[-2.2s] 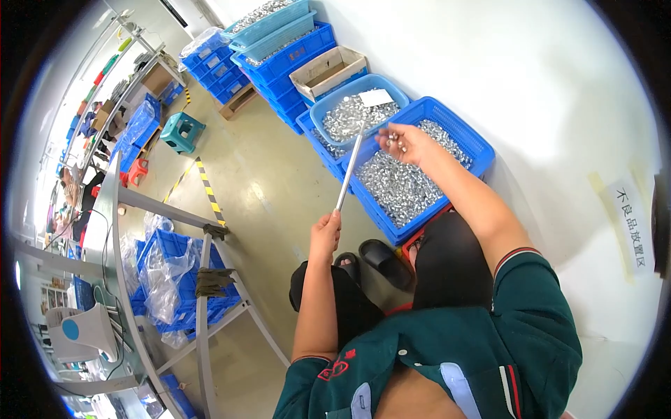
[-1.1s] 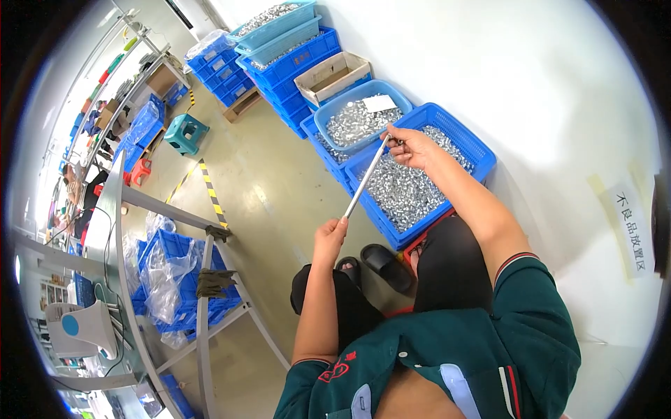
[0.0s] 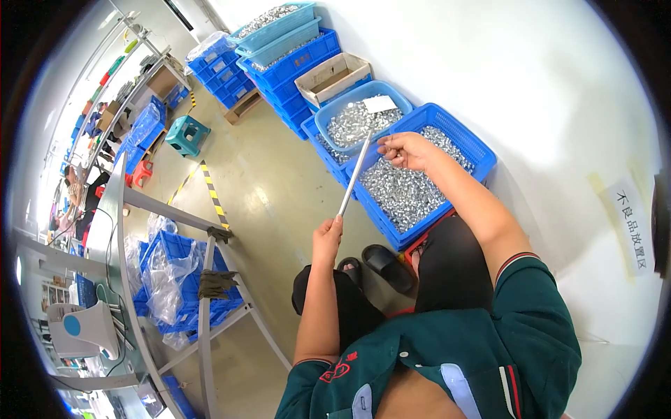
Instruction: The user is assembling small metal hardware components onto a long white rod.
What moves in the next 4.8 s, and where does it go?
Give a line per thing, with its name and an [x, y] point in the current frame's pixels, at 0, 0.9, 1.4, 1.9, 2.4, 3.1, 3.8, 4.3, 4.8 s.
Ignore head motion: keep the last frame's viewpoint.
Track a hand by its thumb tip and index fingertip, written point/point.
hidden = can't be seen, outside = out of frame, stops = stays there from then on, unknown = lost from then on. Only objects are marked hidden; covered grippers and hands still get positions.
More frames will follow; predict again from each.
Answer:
long thin metal rod: [355, 175] [361, 175] [363, 176] [359, 175] [360, 175] [366, 178] [396, 149] [400, 190] [354, 175]
left hand: [339, 215]/[339, 232] [341, 217]/[340, 233] [342, 218]/[341, 234] [340, 217]/[341, 233] [340, 218]/[341, 234] [343, 218]/[342, 235] [366, 166]/[382, 191] [368, 204]/[378, 223] [337, 204]/[345, 219]
right hand: [384, 141]/[380, 144] [389, 130]/[384, 134] [385, 131]/[384, 135] [378, 143]/[374, 144] [388, 127]/[388, 136] [379, 139]/[384, 142] [396, 188]/[389, 186] [429, 154]/[426, 153] [399, 198]/[398, 192]

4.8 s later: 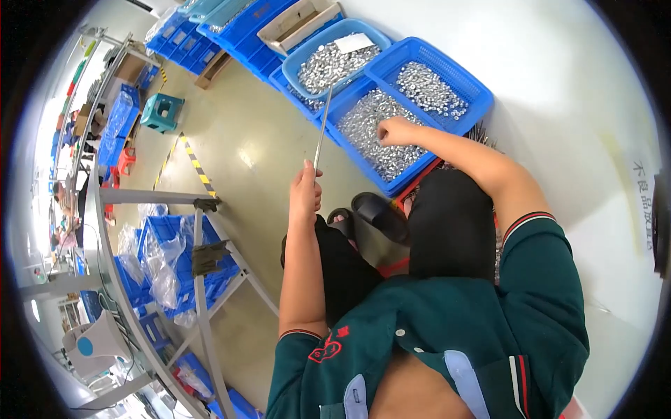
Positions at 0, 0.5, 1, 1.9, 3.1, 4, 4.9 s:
handful of small silver metal parts: hidden hidden [377, 126] [389, 120] [367, 88] stops
left hand: [306, 162]/[319, 176] [297, 169]/[311, 182] [298, 170]/[312, 184] [302, 171]/[315, 186] [313, 177]/[320, 189] [310, 171]/[316, 186] [313, 177]/[317, 192]
right hand: [380, 144]/[380, 138] [379, 165]/[371, 155] [367, 122]/[370, 126] [377, 108]/[372, 114] [349, 74]/[350, 82] [355, 79]/[353, 90] [352, 72]/[352, 80]

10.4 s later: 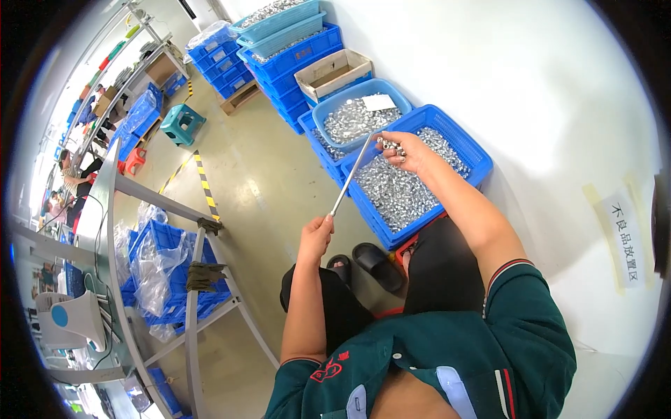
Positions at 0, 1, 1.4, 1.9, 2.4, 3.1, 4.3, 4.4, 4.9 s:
long thin metal rod: [351, 175] [356, 179] [357, 178] [363, 171] [358, 157] [353, 170] [358, 175] stops
handful of small silver metal parts: [392, 148] [396, 150] [397, 147] [402, 143] [379, 167] [395, 148] [397, 148] [396, 148] [399, 143]
left hand: [329, 215]/[330, 231] [330, 219]/[329, 235] [332, 217]/[330, 233] [336, 215]/[334, 232] [341, 201]/[343, 217] [330, 213]/[329, 230] [332, 216]/[331, 232] stops
right hand: [385, 135]/[376, 139] [380, 138]/[378, 139] [382, 137]/[384, 138] [387, 127]/[384, 131] [362, 164]/[364, 168] [384, 135]/[379, 140] [381, 129]/[377, 136] [380, 128]/[377, 135] [389, 121]/[375, 133]

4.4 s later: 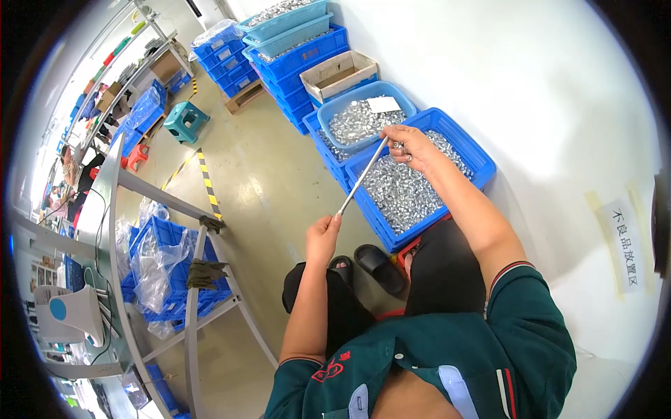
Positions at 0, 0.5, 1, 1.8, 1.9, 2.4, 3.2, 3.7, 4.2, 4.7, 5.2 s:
long thin metal rod: [364, 175] [368, 173] [368, 174] [367, 168] [367, 169] [370, 172] [357, 160] [356, 170] [367, 177] [363, 182] [365, 172]
handful of small silver metal parts: [403, 150] [406, 145] [405, 148] [410, 144] [409, 145] [412, 147] [392, 164] [403, 152] [405, 149] [406, 153] [405, 147]
right hand: [388, 130]/[383, 137] [396, 123]/[383, 134] [391, 129]/[383, 137] [397, 127]/[388, 129] [395, 127]/[388, 128] [393, 129]/[392, 131] [381, 155]/[375, 162] [392, 138]/[386, 141] [396, 127]/[390, 140] [389, 137]/[388, 147] [391, 131]/[382, 137]

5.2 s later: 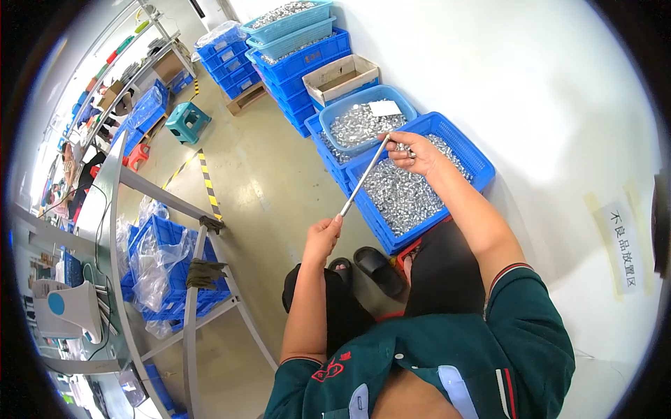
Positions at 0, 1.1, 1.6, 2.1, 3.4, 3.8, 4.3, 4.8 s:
handful of small silver metal parts: [406, 150] [408, 151] [406, 152] [400, 162] [406, 150] [393, 168] [406, 150] [404, 152]
right hand: [392, 134]/[383, 139] [397, 132]/[381, 143] [391, 136]/[385, 141] [385, 153]/[380, 160] [395, 133]/[390, 136] [381, 157]/[377, 162] [398, 132]/[392, 137] [395, 130]/[387, 134]

